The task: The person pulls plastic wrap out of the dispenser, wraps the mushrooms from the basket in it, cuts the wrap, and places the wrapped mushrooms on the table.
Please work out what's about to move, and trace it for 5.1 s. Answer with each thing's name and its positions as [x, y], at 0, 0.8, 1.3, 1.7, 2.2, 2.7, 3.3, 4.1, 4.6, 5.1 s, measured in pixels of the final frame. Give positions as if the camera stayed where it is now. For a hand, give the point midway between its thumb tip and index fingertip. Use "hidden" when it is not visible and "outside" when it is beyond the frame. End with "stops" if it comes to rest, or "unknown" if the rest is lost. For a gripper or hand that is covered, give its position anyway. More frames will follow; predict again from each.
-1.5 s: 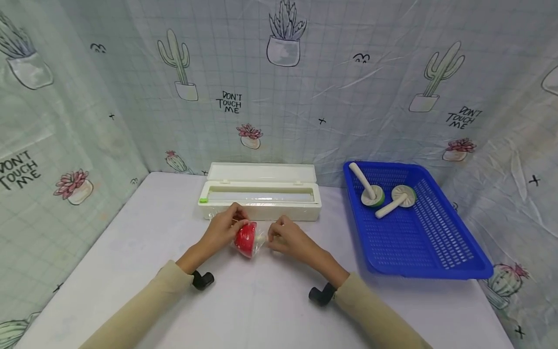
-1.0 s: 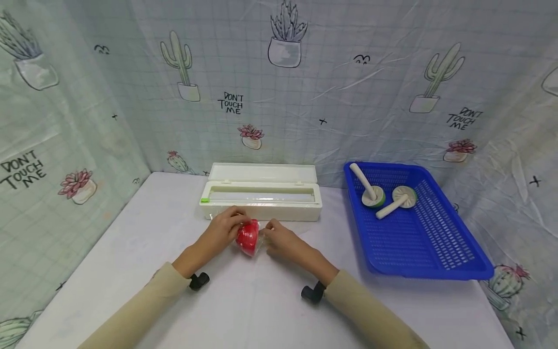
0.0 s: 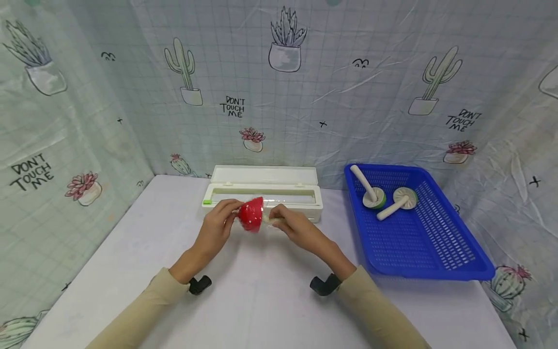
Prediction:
red-capped toy mushroom: [258, 216] [253, 197] [253, 187] [252, 177] [254, 161] [254, 158] [249, 159] [253, 153] stops
sheet of clear plastic wrap: [264, 212] [262, 202] [266, 194] [263, 184] [265, 169] [264, 164] [260, 162] [262, 156] stops
left hand: [239, 211] [245, 199] [245, 190] [243, 179] [244, 161] [244, 156] [242, 155] [244, 152] [247, 145] [249, 162]
right hand: [269, 222] [278, 205] [279, 190] [273, 184] [275, 164] [275, 158] [273, 154] [276, 152] [277, 148] [282, 146]

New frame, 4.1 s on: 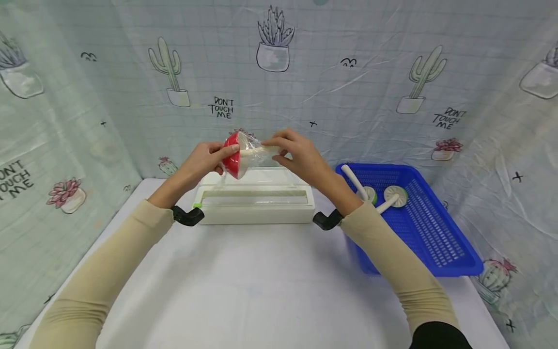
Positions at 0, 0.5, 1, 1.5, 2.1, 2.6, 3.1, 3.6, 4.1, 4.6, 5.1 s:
red-capped toy mushroom: [242, 154] [245, 155] [246, 155] [240, 156] [243, 148] [243, 155] [244, 181] [253, 243] [246, 238] [242, 227] [231, 196]
sheet of clear plastic wrap: [252, 157] [254, 156] [255, 157] [251, 159] [253, 152] [253, 157] [255, 182] [263, 235] [257, 239] [252, 226] [242, 199]
left hand: [233, 153] [236, 145] [238, 163] [230, 156] [231, 149] [233, 159] [233, 183] [241, 247] [238, 239] [235, 228] [221, 201]
right hand: [266, 152] [267, 149] [271, 146] [266, 156] [274, 143] [271, 155] [273, 176] [278, 237] [270, 239] [262, 227] [259, 192]

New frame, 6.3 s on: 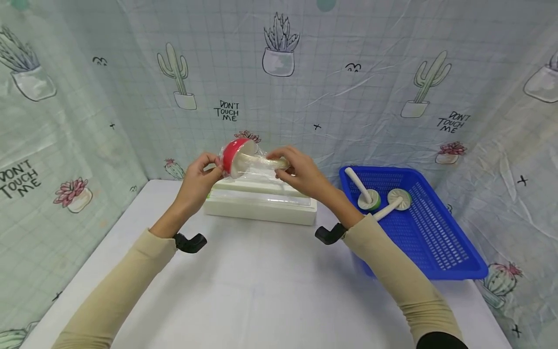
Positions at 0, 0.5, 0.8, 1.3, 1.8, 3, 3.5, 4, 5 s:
red-capped toy mushroom: [244, 158] [250, 159] [258, 171] [262, 172] [261, 174] [263, 173] [262, 175] [262, 171] [252, 157]
sheet of clear plastic wrap: [254, 165] [259, 166] [267, 175] [270, 179] [269, 181] [271, 181] [270, 182] [271, 180] [262, 159]
left hand: [221, 164] [229, 170] [239, 184] [245, 184] [246, 186] [246, 179] [244, 171] [241, 172] [237, 167]
right hand: [270, 164] [272, 168] [266, 171] [268, 173] [267, 175] [267, 174] [266, 177] [265, 172] [268, 155]

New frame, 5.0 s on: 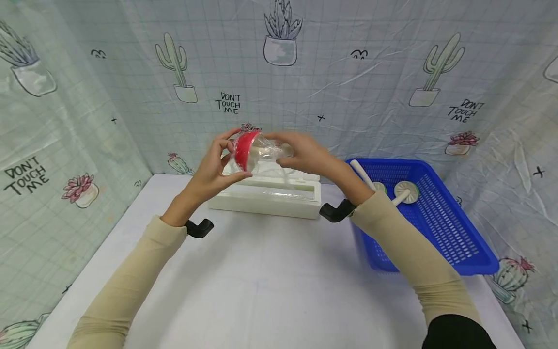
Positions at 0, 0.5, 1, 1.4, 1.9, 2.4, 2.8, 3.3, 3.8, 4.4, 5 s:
red-capped toy mushroom: [254, 151] [250, 139] [254, 153] [249, 181] [244, 207] [248, 226] [249, 224] [255, 225] [246, 226] stops
sheet of clear plastic wrap: [263, 153] [259, 142] [265, 151] [254, 180] [248, 207] [248, 227] [250, 224] [258, 221] [244, 224] stops
left hand: [239, 162] [232, 144] [238, 137] [238, 172] [231, 205] [237, 222] [216, 194] [217, 189] stops
right hand: [269, 149] [277, 141] [275, 138] [271, 163] [265, 186] [267, 221] [271, 218] [280, 226] [233, 189] [205, 190] [218, 191]

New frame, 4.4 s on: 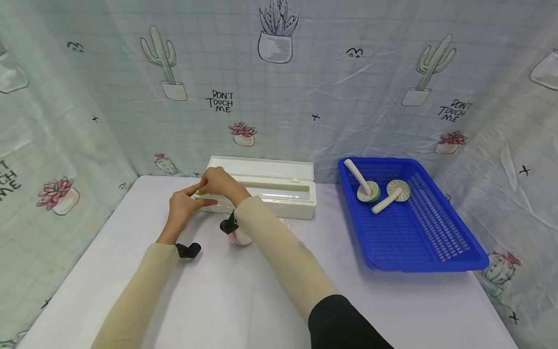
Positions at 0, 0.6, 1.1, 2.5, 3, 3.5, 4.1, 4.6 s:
red-capped toy mushroom: [241, 236] [241, 236] [241, 236] [251, 225] [255, 227] [256, 228] [254, 227] [263, 233]
sheet of clear plastic wrap: [244, 236] [244, 236] [244, 236] [244, 232] [252, 232] [263, 233] [261, 236] [277, 246]
left hand: [207, 191] [206, 192] [207, 192] [227, 220] [233, 227] [244, 226] [251, 228] [251, 235]
right hand: [197, 191] [211, 193] [310, 203] [244, 226] [249, 226] [248, 227] [250, 226] [262, 215]

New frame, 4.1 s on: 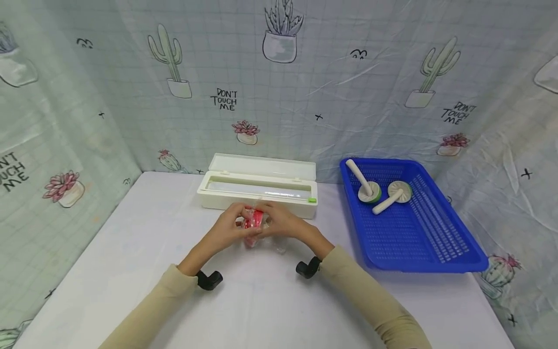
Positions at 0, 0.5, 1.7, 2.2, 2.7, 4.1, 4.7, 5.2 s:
red-capped toy mushroom: [255, 224] [263, 229] [262, 226] [262, 221] [260, 213] [261, 223] [266, 227] [264, 228]
sheet of clear plastic wrap: [261, 233] [274, 241] [283, 241] [277, 221] [277, 211] [282, 224] [286, 226] [281, 227]
left hand: [252, 225] [252, 232] [258, 225] [248, 213] [242, 210] [254, 225] [259, 241] [258, 228]
right hand: [251, 223] [263, 212] [263, 213] [280, 224] [284, 211] [293, 208] [291, 210] [290, 214]

